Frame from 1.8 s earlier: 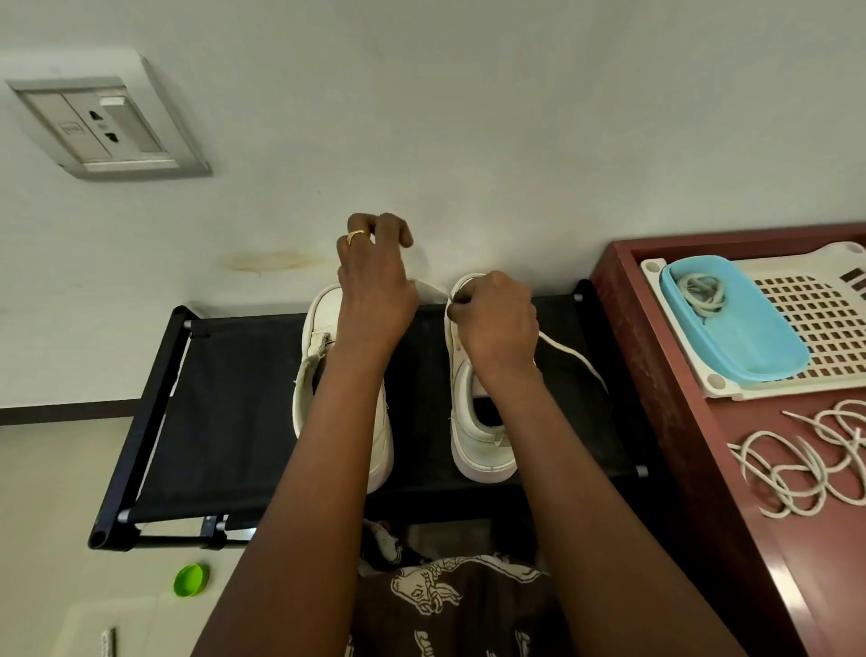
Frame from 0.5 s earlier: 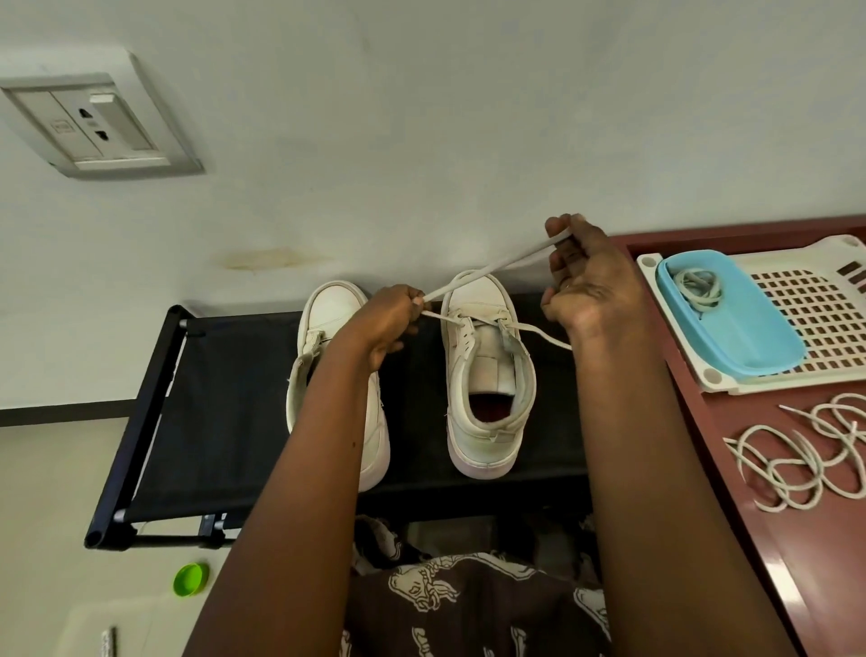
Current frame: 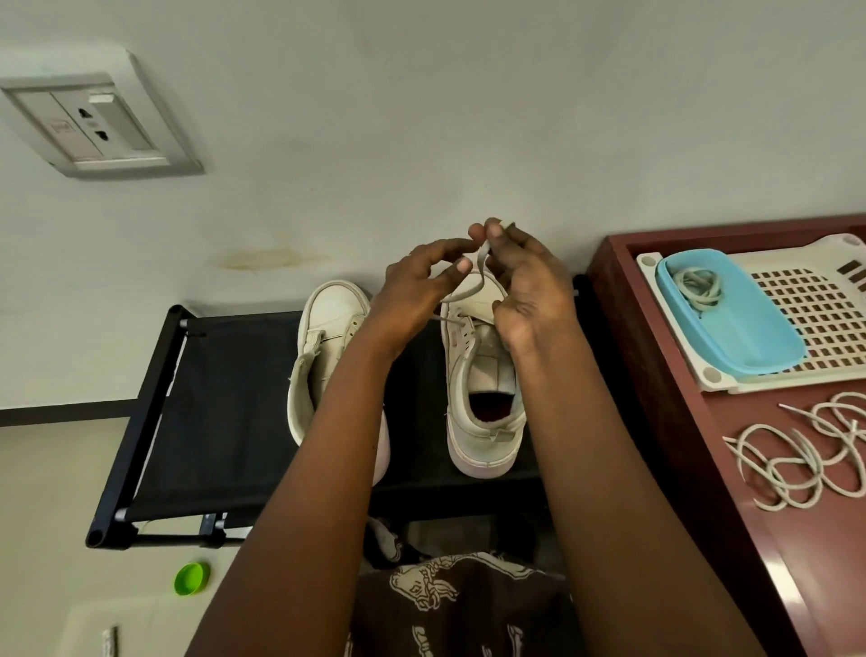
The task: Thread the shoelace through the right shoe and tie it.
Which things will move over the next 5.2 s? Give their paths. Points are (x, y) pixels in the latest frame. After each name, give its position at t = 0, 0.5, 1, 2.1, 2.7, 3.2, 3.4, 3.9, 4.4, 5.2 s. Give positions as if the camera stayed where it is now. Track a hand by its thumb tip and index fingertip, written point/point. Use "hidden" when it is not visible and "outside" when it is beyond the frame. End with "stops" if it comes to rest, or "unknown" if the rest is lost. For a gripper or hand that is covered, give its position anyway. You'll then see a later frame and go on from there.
white sneaker: (484, 375) (484, 375) (484, 375) (487, 373) (488, 374) (493, 374) (493, 374) (494, 375) (491, 375) (503, 370)
white flat shoelace: (476, 283) (434, 290) (424, 329) (496, 320) (482, 316) (512, 325) (516, 323) (520, 324) (514, 324) (506, 316)
left hand: (472, 255)/(485, 244) (405, 245)/(423, 258) (360, 261)/(376, 262) (490, 308)/(487, 315) (464, 297)/(460, 307) (505, 319)/(501, 320) (511, 317)/(506, 319) (515, 317)/(508, 317) (512, 317)/(500, 317) (438, 285)/(436, 294)
right hand: (479, 231)/(487, 228) (535, 217)/(542, 218) (600, 216)/(613, 209) (493, 327)/(509, 335) (507, 325)/(518, 333) (534, 333)/(523, 332) (536, 332)/(526, 330) (533, 333)/(524, 330) (522, 324)/(511, 326) (607, 294)/(608, 296)

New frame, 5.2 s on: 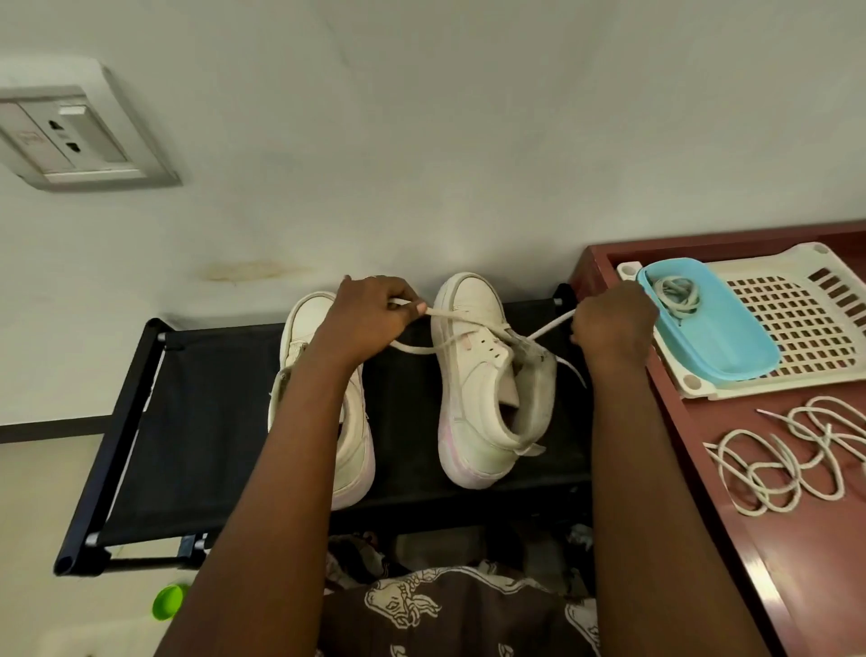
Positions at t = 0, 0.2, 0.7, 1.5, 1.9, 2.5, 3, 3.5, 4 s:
white sneaker: (487, 381) (475, 384) stops
white flat shoelace: (490, 326) (484, 332) (497, 334) (494, 331) (510, 333) (492, 331) (507, 336) stops
left hand: (421, 296)/(420, 305) (437, 301)/(430, 316) (476, 346)/(448, 360) (465, 337)/(436, 391) (467, 335)/(436, 391) (468, 337)/(436, 390) (465, 336)/(438, 388) stops
right hand: (589, 303)/(590, 305) (555, 316)/(537, 322) (507, 324)/(507, 320) (508, 327)/(502, 312) (549, 315)/(546, 324) (508, 328)/(503, 339) (526, 333)/(526, 334) (516, 333)/(515, 347) (492, 337)/(502, 349)

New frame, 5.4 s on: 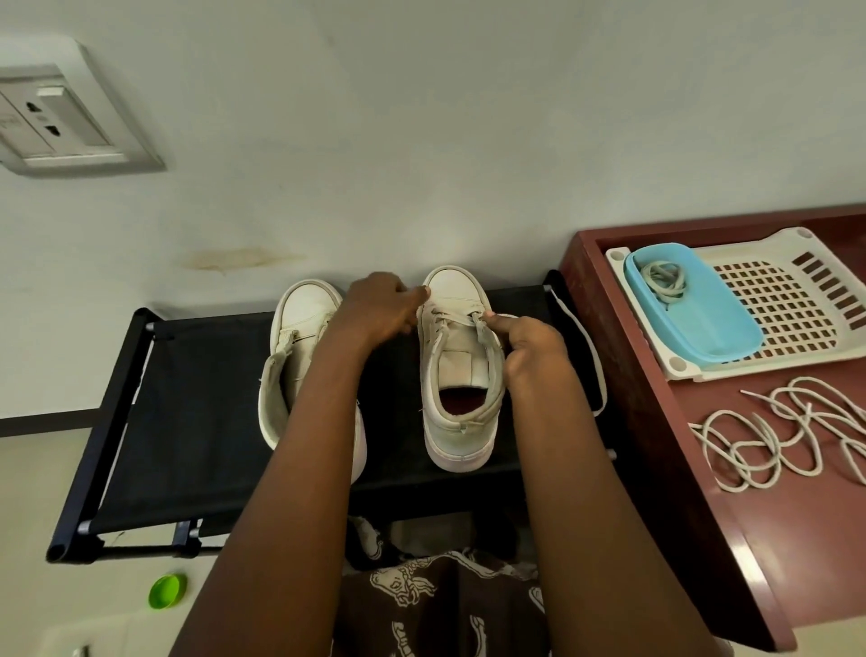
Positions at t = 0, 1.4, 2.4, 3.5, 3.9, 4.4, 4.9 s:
white flat shoelace: (467, 318) (494, 295) (535, 310) (551, 363) (451, 312) (428, 321) (419, 325)
left hand: (430, 285)/(418, 311) (529, 242)/(529, 240) (539, 276)/(531, 277) (446, 298)/(423, 319) (429, 336)/(427, 336) (398, 344)/(408, 341) (396, 340)/(406, 340)
right hand: (472, 320)/(476, 328) (513, 219)/(526, 203) (530, 217)/(547, 198) (551, 176)/(546, 172) (447, 309)/(442, 304) (434, 319)/(426, 314) (434, 316)/(429, 311)

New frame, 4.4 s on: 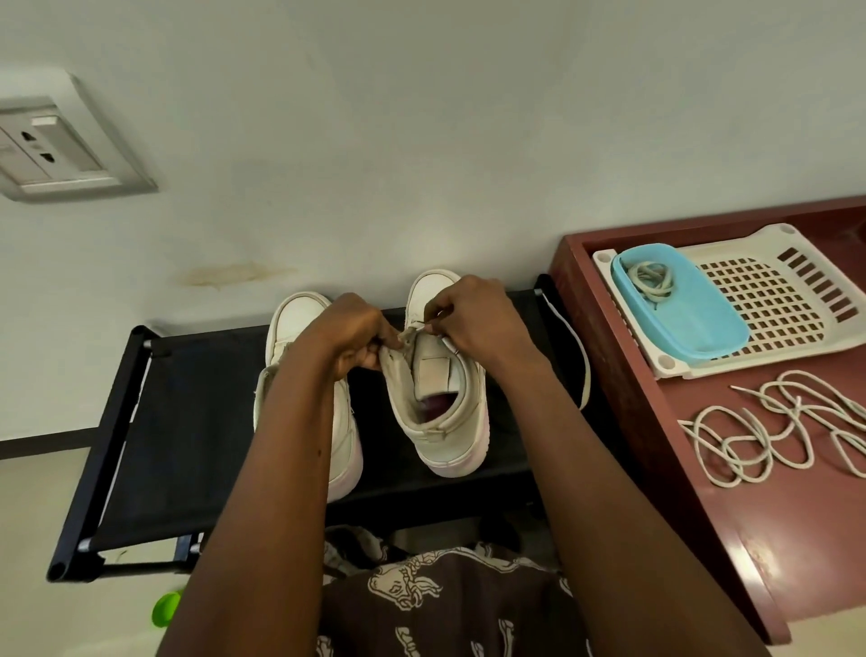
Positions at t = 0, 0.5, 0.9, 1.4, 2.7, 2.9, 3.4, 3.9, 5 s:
white flat shoelace: (419, 328) (411, 333) (418, 332) (433, 331) (430, 330) (405, 330) (448, 329) stops
left hand: (391, 352)/(401, 348) (389, 349)/(398, 348) (405, 333)/(412, 338) (408, 332)/(418, 336) (379, 311)/(383, 316) (287, 317)/(297, 327) (431, 321)/(433, 313) (414, 325)/(416, 325) (405, 335)/(418, 333)
right hand: (425, 326)/(417, 322) (425, 323)/(421, 319) (424, 328)/(424, 319) (441, 333)/(433, 315) (478, 338)/(500, 327) (478, 339)/(499, 328) (480, 339)/(498, 326) (467, 325)/(458, 315) (487, 327)/(487, 320)

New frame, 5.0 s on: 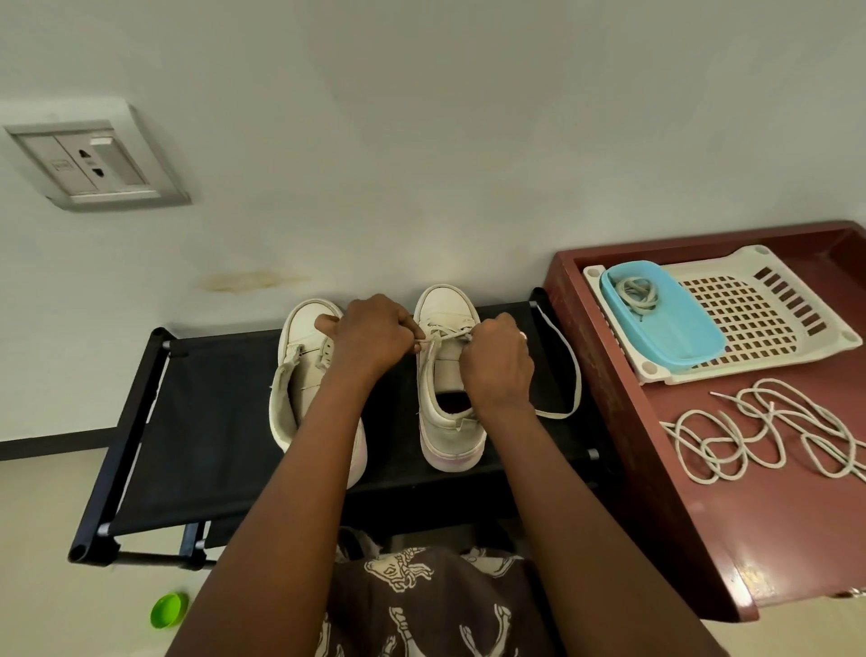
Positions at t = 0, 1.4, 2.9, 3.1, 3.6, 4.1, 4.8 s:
white flat shoelace: (444, 333) (449, 331) (488, 293) (489, 297) (518, 274) (545, 320) (513, 363)
left hand: (409, 338)/(421, 337) (424, 332)/(407, 351) (496, 266)/(496, 253) (505, 261)/(505, 258) (490, 300)/(489, 290) (543, 247)/(545, 235) (424, 304)/(411, 321)
right hand: (484, 332)/(485, 327) (497, 330)/(491, 334) (492, 240)/(492, 236) (501, 242)/(504, 231) (591, 163)/(614, 144) (553, 200)/(557, 184) (518, 260)/(493, 243)

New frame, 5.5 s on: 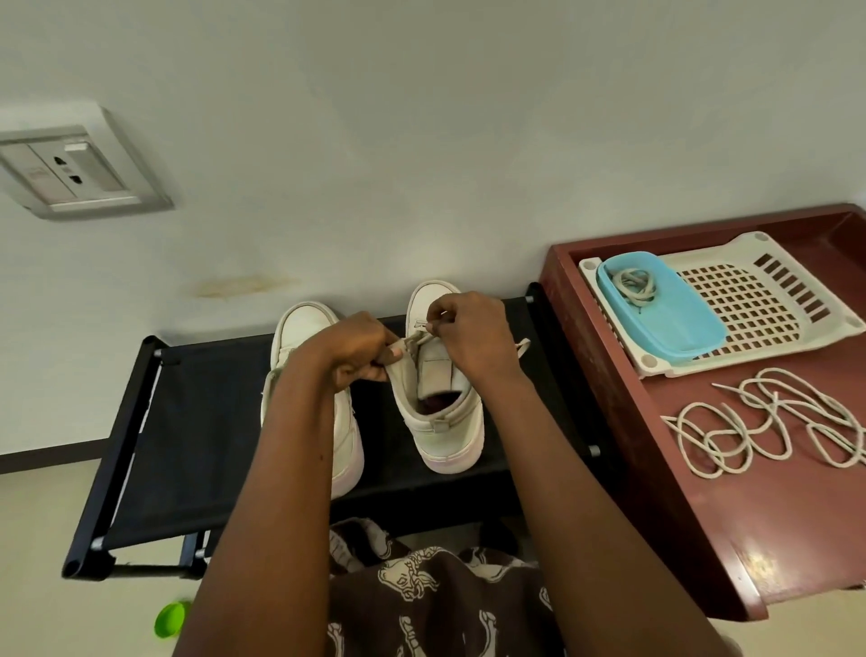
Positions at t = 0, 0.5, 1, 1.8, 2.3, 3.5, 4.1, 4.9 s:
white flat shoelace: (422, 335) (405, 347) (404, 345) (423, 337) (399, 338) (388, 334) (435, 338) (440, 336)
left hand: (393, 355)/(412, 356) (382, 357)/(391, 360) (397, 357)/(405, 356) (382, 340)/(392, 350) (319, 290)/(333, 289) (304, 295)/(306, 295) (414, 347)/(420, 340) (416, 335)/(411, 347)
right hand: (429, 323)/(422, 320) (415, 334)/(403, 336) (413, 333)/(409, 329) (457, 348)/(442, 314) (464, 345)/(469, 311) (461, 342)/(485, 318) (455, 344)/(457, 323) (473, 341)/(475, 325)

